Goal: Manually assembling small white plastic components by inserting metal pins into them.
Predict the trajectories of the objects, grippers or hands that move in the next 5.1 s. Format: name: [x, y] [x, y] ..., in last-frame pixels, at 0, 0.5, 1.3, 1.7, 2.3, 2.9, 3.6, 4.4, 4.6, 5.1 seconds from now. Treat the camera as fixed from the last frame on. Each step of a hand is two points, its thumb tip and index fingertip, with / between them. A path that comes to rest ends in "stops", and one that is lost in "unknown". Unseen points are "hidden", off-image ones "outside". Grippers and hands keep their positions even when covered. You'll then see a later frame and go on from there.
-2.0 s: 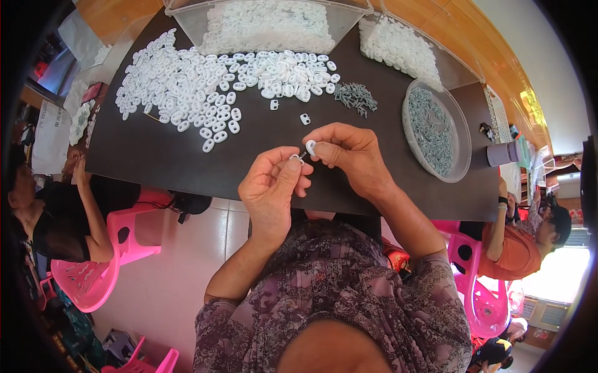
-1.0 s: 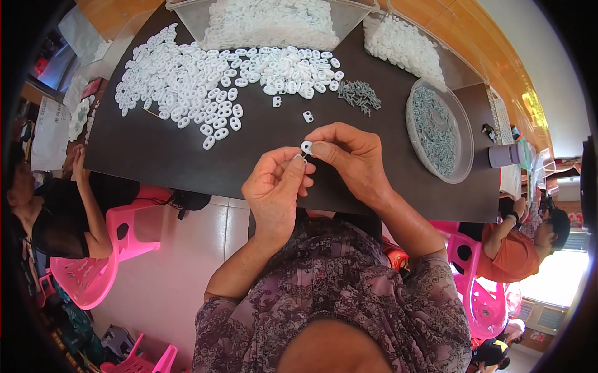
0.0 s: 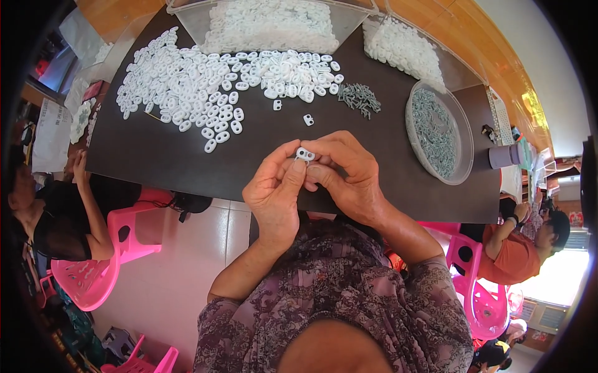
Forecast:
white oval plastic shell: [306, 154] [304, 156] [305, 157] [301, 158] [297, 162] [295, 165] [297, 172] [329, 143] hidden hidden
small white plastic insert: [308, 119] [308, 119] [308, 119] [308, 119] [308, 119] [308, 119] [308, 119] [308, 119] [312, 126] [319, 140]
left hand: [300, 162]/[298, 141] [295, 162]/[297, 144] [296, 162]/[298, 148] [292, 165]/[293, 147] [284, 169]/[288, 153] [281, 170]/[286, 154] [283, 180]/[287, 163] [289, 159]/[293, 146] [298, 133]/[309, 119] [301, 126]/[306, 125]
right hand: [315, 168]/[309, 148] [313, 167]/[309, 145] [313, 168]/[313, 149] [307, 170]/[307, 149] [300, 174]/[303, 152] [298, 172]/[300, 153] [295, 176]/[302, 160] [336, 145]/[340, 136] [427, 44]/[429, 39] [436, 24]/[434, 19]

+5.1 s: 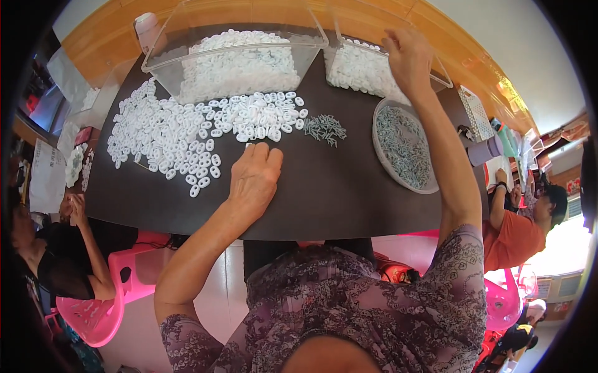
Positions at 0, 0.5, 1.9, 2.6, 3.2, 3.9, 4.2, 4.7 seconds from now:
small white plastic insert: [288, 177] [296, 188] [290, 190] [280, 185] [280, 194] [276, 194] [276, 192] [269, 189]
small metal pin: hidden hidden hidden [289, 182] [287, 194] [281, 192] hidden hidden
left hand: [273, 164]/[277, 162] [294, 189]/[295, 191] [288, 190]/[290, 188] [277, 183]/[281, 181] [280, 191]/[285, 190] [275, 193]/[280, 191] [275, 192]/[280, 190] [270, 189]/[273, 185]
right hand: [389, 40]/[386, 36] [329, 135]/[318, 134] [298, 164]/[299, 159] [299, 183]/[297, 176] [295, 193]/[293, 187] [288, 190]/[288, 186] [289, 189]/[289, 186] [283, 186]/[285, 186]

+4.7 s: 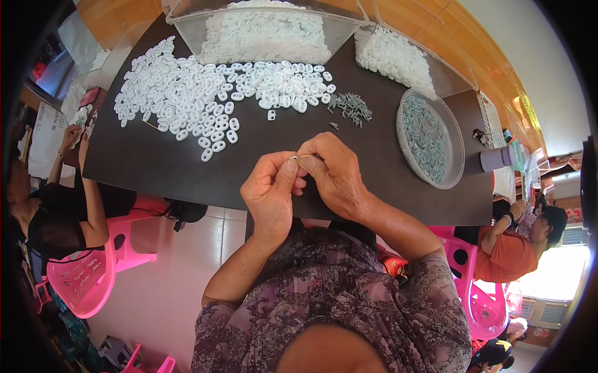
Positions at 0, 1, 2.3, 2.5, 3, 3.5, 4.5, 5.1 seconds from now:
small white plastic insert: [292, 159] [282, 154] [287, 160] [289, 162] [292, 165] [290, 163] [292, 167] [294, 169]
white oval plastic shell: hidden [305, 124] [310, 158] [307, 154] [302, 153] [297, 157] [293, 160] [295, 162]
small metal pin: hidden [290, 151] [294, 157] [295, 158] [298, 161] hidden hidden hidden
left hand: [292, 160]/[295, 157] [279, 154]/[283, 148] [282, 160]/[286, 155] [285, 163]/[287, 152] [293, 168]/[293, 156] [292, 167]/[291, 154] [285, 166]/[284, 147] [285, 167]/[288, 150]
right hand: [306, 159]/[309, 159] [306, 127]/[305, 119] [315, 160]/[314, 150] [317, 155]/[313, 145] [312, 153]/[309, 145] [306, 157]/[304, 150] [302, 173]/[301, 156] [301, 173]/[302, 158]

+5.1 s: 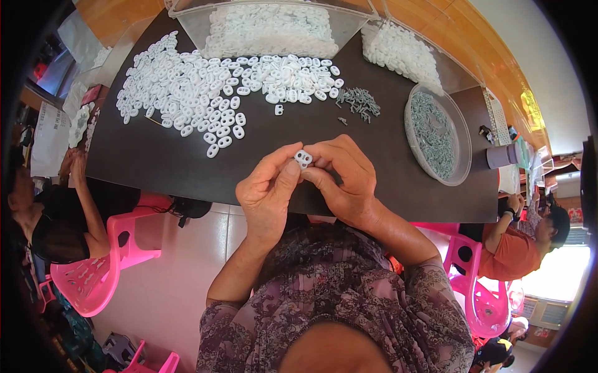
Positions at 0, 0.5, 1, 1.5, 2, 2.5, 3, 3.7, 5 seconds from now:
small white plastic insert: [278, 110] [278, 110] [278, 110] [278, 110] [278, 110] [278, 110] [278, 110] hidden [305, 149]
white oval plastic shell: [304, 158] [300, 157] [301, 159] [299, 163] [301, 164] [304, 176] [311, 164] hidden hidden
left hand: [293, 163]/[296, 145] [288, 160]/[291, 145] [291, 164]/[291, 146] [287, 168]/[290, 156] [288, 168]/[291, 153] [294, 183]/[298, 165] [295, 165]/[298, 151] [276, 114]/[278, 110] [301, 147]/[299, 148]
right hand: [310, 169]/[311, 154] [305, 170]/[306, 149] [306, 171]/[306, 150] [301, 174]/[304, 151] [299, 174]/[306, 155] [303, 180]/[310, 165] [317, 166]/[321, 157] [436, 24]/[437, 22] [351, 122]/[351, 114]

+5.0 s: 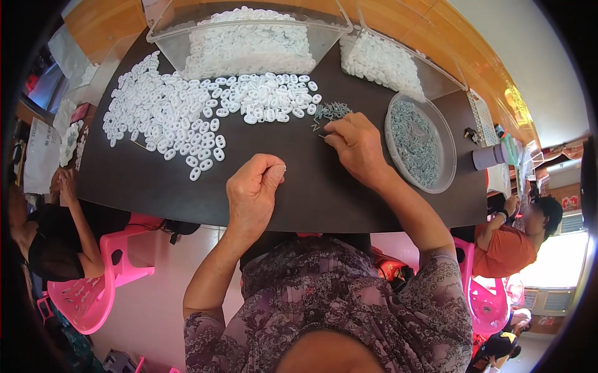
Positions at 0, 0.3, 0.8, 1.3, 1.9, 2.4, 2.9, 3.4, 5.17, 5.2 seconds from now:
small white plastic insert: [284, 169] [282, 169] [287, 174] [289, 182] [288, 185] [284, 184] [280, 182] [279, 179] stops
small metal pin: [321, 136] [314, 148] [297, 173] [296, 182] [294, 185] [293, 182] [291, 179] [289, 176] stops
left hand: [281, 166]/[278, 168] [279, 165]/[278, 167] [284, 173]/[288, 169] [289, 182]/[292, 176] [288, 184]/[291, 180] [285, 183]/[289, 182] [282, 182]/[286, 180] [280, 179]/[281, 176] [273, 176]/[278, 173] [273, 175]/[278, 172]
right hand: [330, 138]/[330, 130] [323, 136]/[327, 134] [306, 176]/[306, 168] [303, 183]/[303, 175] [301, 185]/[301, 177] [295, 183]/[294, 174] [294, 181]/[295, 179] [297, 119]/[292, 112] [296, 155]/[292, 149] [295, 157]/[291, 151]

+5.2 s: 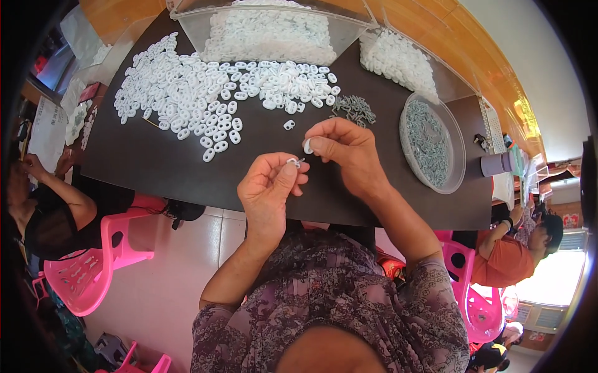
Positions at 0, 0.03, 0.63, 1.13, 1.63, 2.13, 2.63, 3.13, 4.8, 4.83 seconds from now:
small white plastic insert: [293, 163] [294, 163] [284, 161] [293, 163] [298, 168] [297, 169] [296, 170] [296, 170] [299, 174] [300, 174]
white oval plastic shell: [308, 145] [307, 148] [308, 157] [311, 159] [308, 155] [306, 157] [304, 161] [301, 164] stops
left hand: [290, 162]/[294, 159] [290, 161]/[295, 159] [282, 158]/[287, 156] [291, 165]/[293, 158] [299, 170]/[297, 159] unknown
right hand: [314, 143]/[310, 137] [312, 145]/[308, 139] [315, 160]/[311, 150] [318, 159]/[315, 149] [317, 155]/[316, 147] [314, 158]/[313, 149] [314, 161]/[311, 153] [311, 165]/[308, 159] [305, 180]/[305, 162] [305, 179]/[304, 161]

